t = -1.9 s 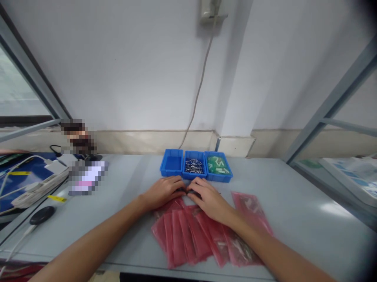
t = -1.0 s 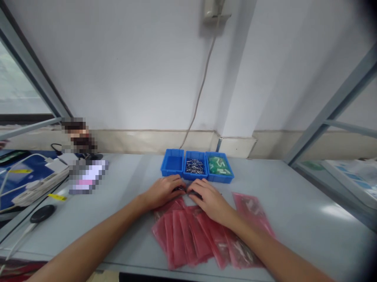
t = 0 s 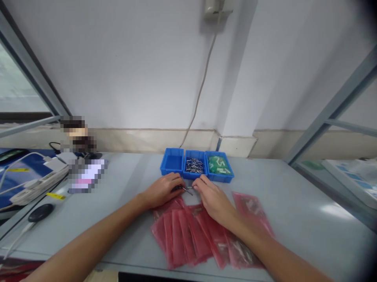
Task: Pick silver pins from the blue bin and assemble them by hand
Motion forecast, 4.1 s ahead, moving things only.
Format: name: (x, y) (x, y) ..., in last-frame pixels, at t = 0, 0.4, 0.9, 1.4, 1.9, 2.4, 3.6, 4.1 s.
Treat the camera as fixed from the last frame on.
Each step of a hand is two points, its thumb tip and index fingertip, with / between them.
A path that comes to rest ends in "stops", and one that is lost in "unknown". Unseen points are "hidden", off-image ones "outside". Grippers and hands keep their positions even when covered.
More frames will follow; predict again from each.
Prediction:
silver pin: (191, 187) (192, 184) (192, 179) (192, 181) (199, 170) hidden hidden hidden
silver pin: (188, 192) (188, 192) (188, 192) (188, 192) (188, 192) (189, 189) (197, 175) (195, 175)
right hand: (199, 186)/(193, 191) (198, 183)/(196, 186) (196, 182)/(193, 186) (195, 184)/(196, 184) (202, 170)/(202, 181) (192, 193)/(189, 192) (198, 175)/(195, 180) (194, 179)/(197, 181)

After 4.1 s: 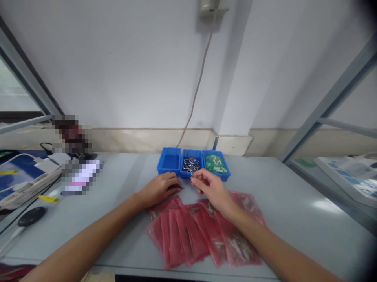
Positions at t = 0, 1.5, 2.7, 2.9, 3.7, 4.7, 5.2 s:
silver pin: hidden hidden (193, 183) (193, 178) (194, 176) (193, 175) (189, 177)
right hand: (191, 178)/(194, 180) (200, 167)/(195, 170) (194, 179)/(196, 189) (194, 178)/(195, 184) (195, 174)/(195, 181) (194, 174)/(193, 183) (192, 179)/(195, 181)

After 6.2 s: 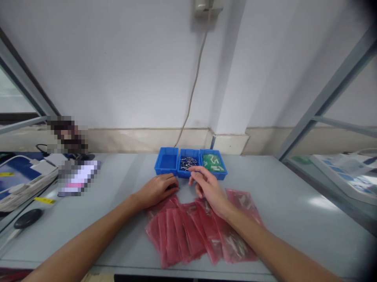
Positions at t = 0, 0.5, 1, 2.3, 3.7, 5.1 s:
left hand: (178, 189)/(178, 190) (179, 192)/(178, 188) (183, 192)/(178, 191) (176, 188)/(172, 185) (177, 188)/(174, 188) (174, 185)/(167, 188)
right hand: (192, 171)/(189, 172) (185, 191)/(180, 186) (186, 191)/(186, 193) (193, 176)/(189, 178) (187, 180)/(187, 184) (193, 174)/(198, 183)

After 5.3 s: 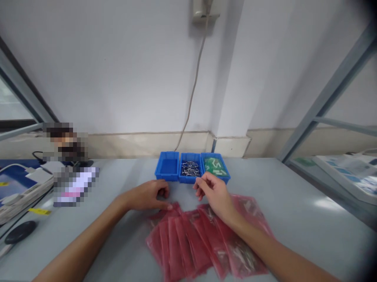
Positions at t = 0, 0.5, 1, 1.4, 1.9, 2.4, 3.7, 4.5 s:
silver pin: hidden (171, 195) (175, 193) (176, 192) (177, 191) (177, 191) (175, 185) (176, 187)
silver pin: hidden hidden (193, 182) (193, 187) (195, 190) (196, 189) (196, 186) (191, 181)
left hand: (171, 207)/(166, 198) (170, 195)/(168, 195) (173, 193)/(171, 195) (174, 193)/(171, 195) (173, 193)/(171, 195) (173, 193)/(171, 195) (173, 190)/(170, 191) (172, 192)/(170, 191)
right hand: (196, 176)/(200, 188) (195, 177)/(198, 187) (195, 180)/(197, 189) (195, 180)/(197, 190) (195, 180)/(198, 190) (197, 179)/(196, 185) (197, 177)/(193, 184) (192, 183)/(194, 184)

